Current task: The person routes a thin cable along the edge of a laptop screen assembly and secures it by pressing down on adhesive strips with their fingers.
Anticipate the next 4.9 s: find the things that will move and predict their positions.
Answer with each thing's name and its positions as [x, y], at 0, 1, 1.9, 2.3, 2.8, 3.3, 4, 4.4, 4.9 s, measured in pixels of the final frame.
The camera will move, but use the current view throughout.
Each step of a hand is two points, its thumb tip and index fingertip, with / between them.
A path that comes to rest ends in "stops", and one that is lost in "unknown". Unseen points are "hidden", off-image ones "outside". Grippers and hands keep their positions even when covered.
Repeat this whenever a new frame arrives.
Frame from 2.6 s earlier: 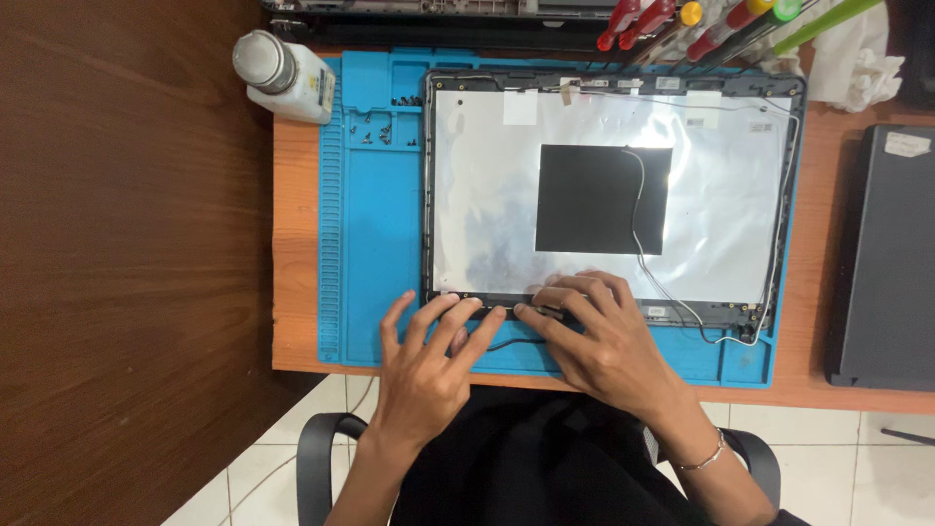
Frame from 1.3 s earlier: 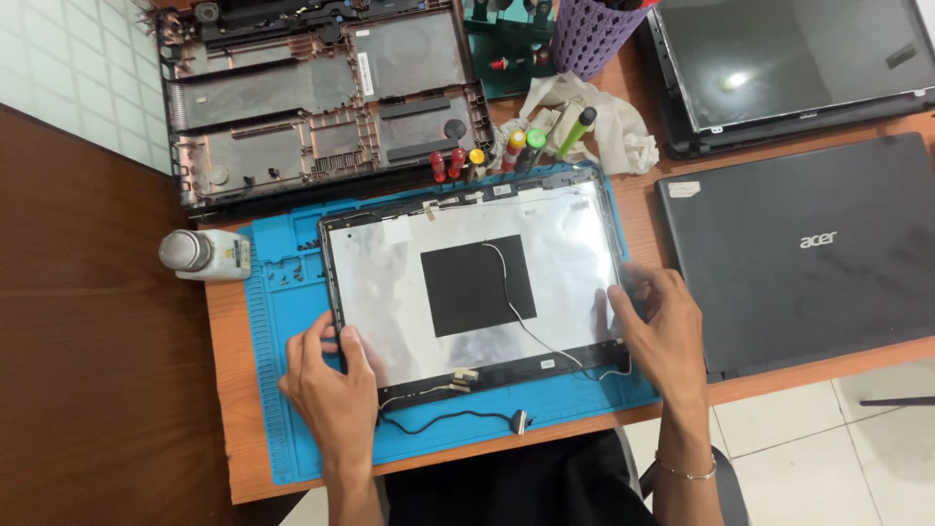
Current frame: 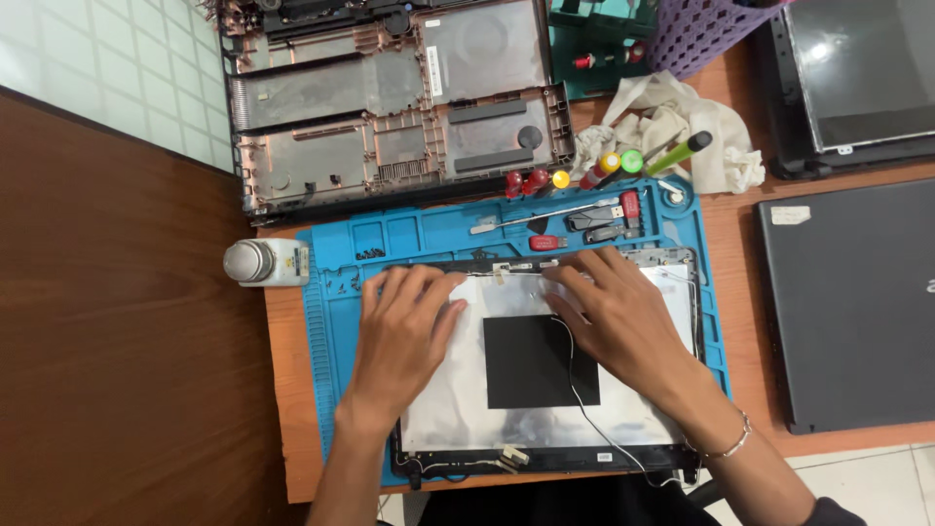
thin white cable: [589, 273] [581, 269] [575, 269] [574, 269] [572, 273] [572, 271] [573, 272] [571, 272] [565, 273]
left hand: [463, 306]/[460, 279] [465, 293]/[476, 279] [472, 279]/[480, 267] [463, 277]/[481, 268] [464, 280]/[478, 273] [474, 279]/[483, 271] [461, 281]/[477, 260] [461, 286]/[479, 273] [466, 285]/[480, 272]
right hand: [550, 300]/[551, 274] [551, 299]/[508, 267] [547, 298]/[507, 274] [544, 297]/[518, 272] [563, 297]/[550, 282] [550, 295]/[525, 267] [547, 300]/[507, 267] [545, 301]/[507, 271] [555, 293]/[566, 283]

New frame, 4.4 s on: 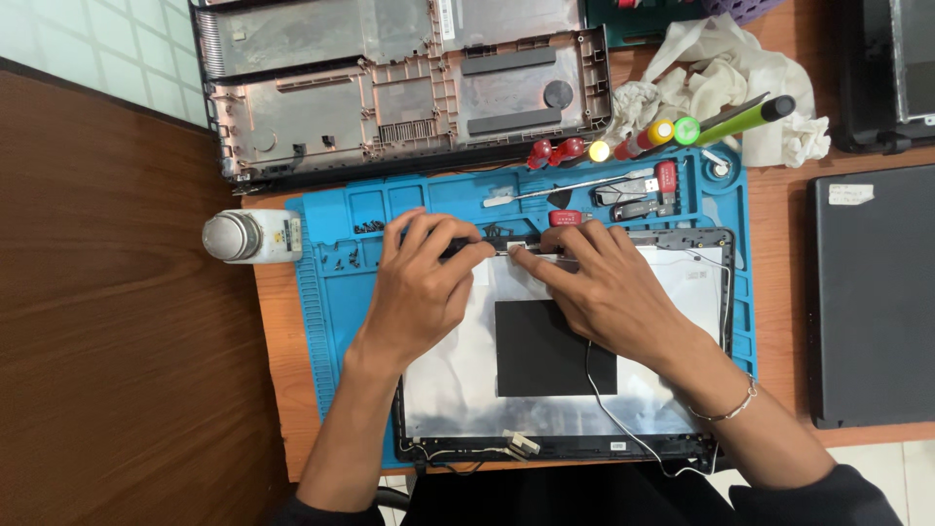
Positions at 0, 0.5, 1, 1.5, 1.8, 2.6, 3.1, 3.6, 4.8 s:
thin white cable: [590, 254] [583, 256] [580, 254] [579, 251] [579, 250] [581, 250] [575, 250] [569, 258] [563, 267]
right hand: [558, 283]/[516, 250] [570, 276]/[583, 265] [572, 264]/[584, 256] [572, 253]/[583, 244] [574, 253]/[583, 241] [590, 257]/[584, 242] [589, 264]/[582, 243] [551, 276]/[562, 264] [535, 273]/[541, 265]

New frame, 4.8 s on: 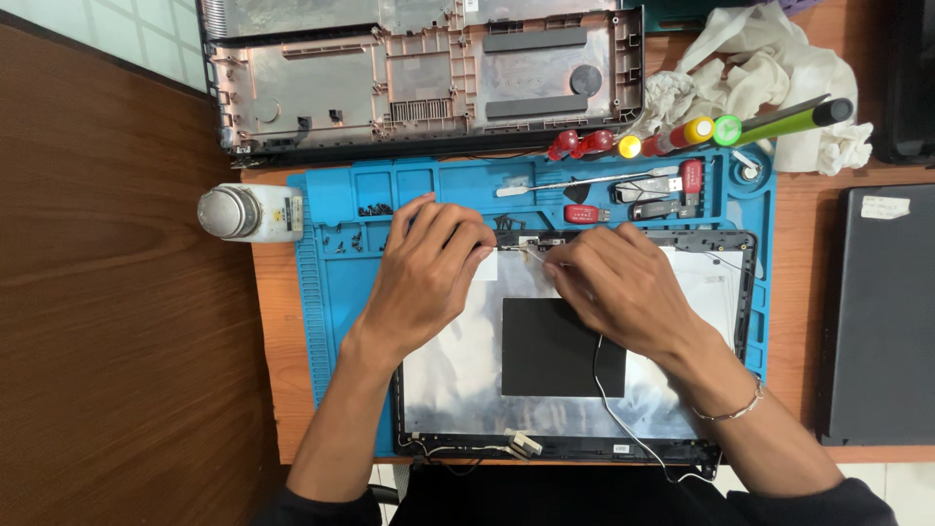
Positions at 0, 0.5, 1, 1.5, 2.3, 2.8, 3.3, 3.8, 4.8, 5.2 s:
thin white cable: [581, 266] [584, 259] [592, 253] [592, 251] [591, 252] [590, 251] [592, 252] [586, 250] [598, 252] [622, 251]
left hand: [489, 248]/[484, 244] [477, 254]/[488, 247] [483, 266]/[491, 250] [490, 274]/[498, 247] [481, 261]/[498, 241] [468, 255]/[496, 232] [476, 252]/[504, 242] [434, 239]/[453, 242] [474, 263]/[502, 250] [478, 265]/[502, 248]
right hand: [551, 270]/[559, 263] [552, 270]/[549, 252] [556, 276]/[522, 244] [559, 277]/[523, 250] [554, 283]/[523, 245] [557, 277]/[524, 244] [558, 279]/[528, 246] [557, 277]/[525, 240] [610, 281]/[610, 254] [639, 278]/[653, 264]

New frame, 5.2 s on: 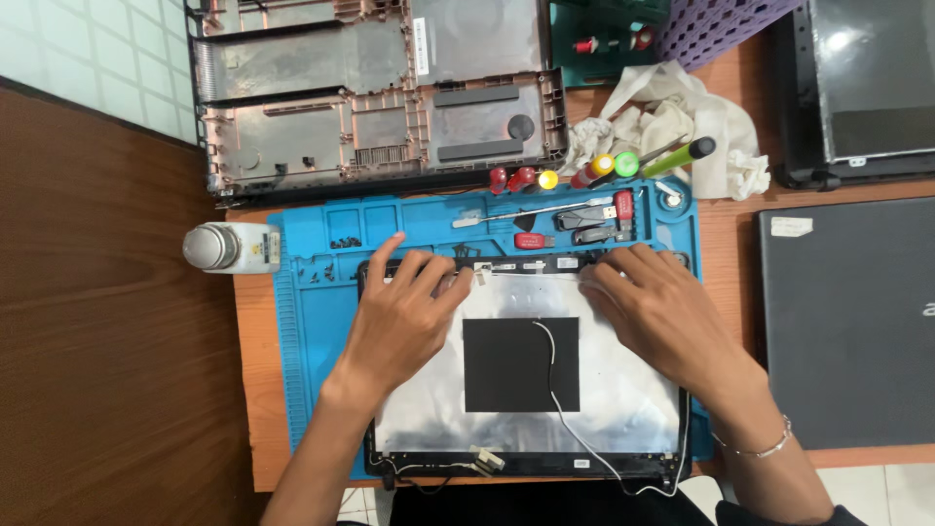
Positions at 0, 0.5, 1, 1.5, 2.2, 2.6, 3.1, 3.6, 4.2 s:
thin white cable: [570, 273] [571, 270] [573, 277] [565, 288] [551, 305] [548, 309] [547, 311] [562, 271] [566, 281]
left hand: [445, 291]/[465, 275] [469, 316]/[493, 269] [477, 322]/[494, 267] [490, 326]/[497, 270] [469, 316]/[483, 272] [472, 318]/[486, 270] [470, 315]/[486, 270] [475, 322]/[488, 268] [492, 328]/[505, 269]
right hand: [586, 296]/[598, 284] [586, 293]/[590, 279] [589, 290]/[591, 276] [579, 299]/[578, 287] [581, 322]/[564, 306] [573, 321]/[560, 305] [564, 320]/[570, 315] [573, 283]/[581, 276] [572, 290]/[585, 286]

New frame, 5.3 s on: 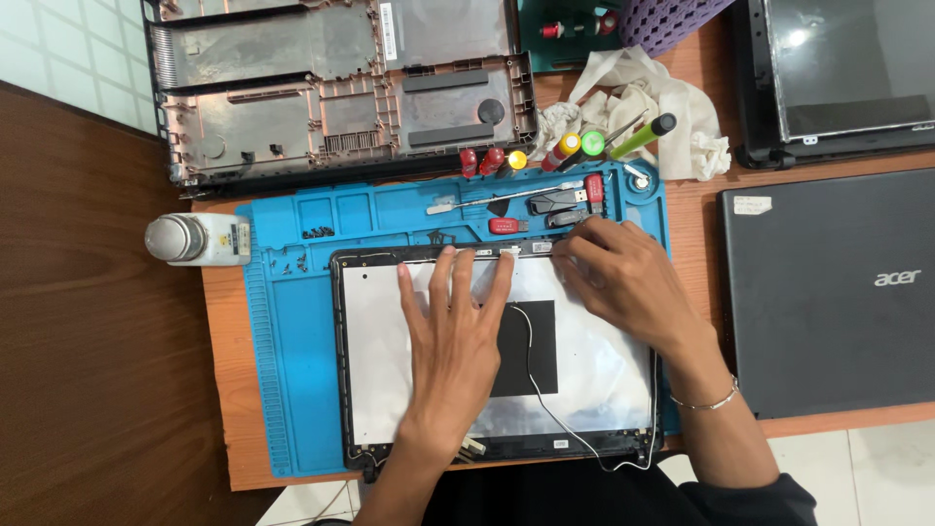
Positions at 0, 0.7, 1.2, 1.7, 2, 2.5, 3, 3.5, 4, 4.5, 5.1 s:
thin white cable: [549, 256] [566, 259] [572, 260] [573, 258] [573, 257] [571, 257] [583, 251] [587, 236] [582, 250] stops
left hand: [476, 313]/[503, 257] [528, 320]/[531, 261] [537, 321]/[542, 265] [541, 321]/[545, 262] [550, 314]/[553, 260] [554, 312]/[552, 256] [557, 317]/[557, 255] [563, 319]/[548, 254] [558, 317]/[552, 254] [565, 314]/[557, 251] [545, 316]/[528, 254]
right hand: [561, 268]/[564, 257] [587, 283]/[583, 266] [592, 277]/[593, 264] [590, 264]/[591, 255] [593, 260]/[595, 253] [597, 272]/[597, 263] [621, 253]/[625, 245] [612, 237]/[622, 229] [607, 252]/[613, 249] [607, 260]/[611, 255] [625, 260]/[609, 256]

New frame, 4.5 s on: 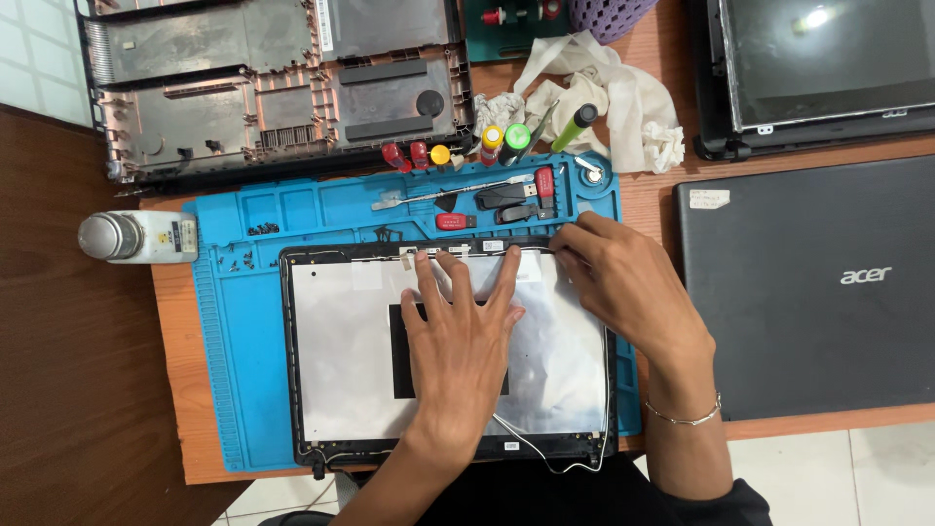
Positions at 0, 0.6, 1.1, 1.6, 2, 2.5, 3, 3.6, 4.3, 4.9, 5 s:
laptop screen lid with silver foil lining: [450, 349] [450, 349] [449, 359] [445, 368] [430, 375] [398, 356] [388, 346] stops
thin white cable: [532, 250] [532, 250] [533, 257] [534, 265] [521, 267] [476, 247] [477, 236] stops
left hand: [519, 311]/[509, 247] [495, 313]/[476, 250] [308, 307]/[268, 273] [295, 307]/[275, 295] [257, 320]/[267, 324] [224, 319]/[231, 322] [359, 281]/[354, 262] [434, 282]/[433, 245] [452, 293]/[456, 239] [481, 291]/[467, 236] [487, 293]/[468, 235]
right hand: [558, 255]/[563, 250] [577, 256]/[562, 251] [589, 273]/[565, 252] [586, 287]/[565, 264] [571, 284]/[557, 263] [523, 258]/[508, 239] [518, 246]/[510, 230] [515, 240]/[514, 226] [507, 237]/[508, 227] [510, 248]/[507, 233] [510, 252]/[506, 235]

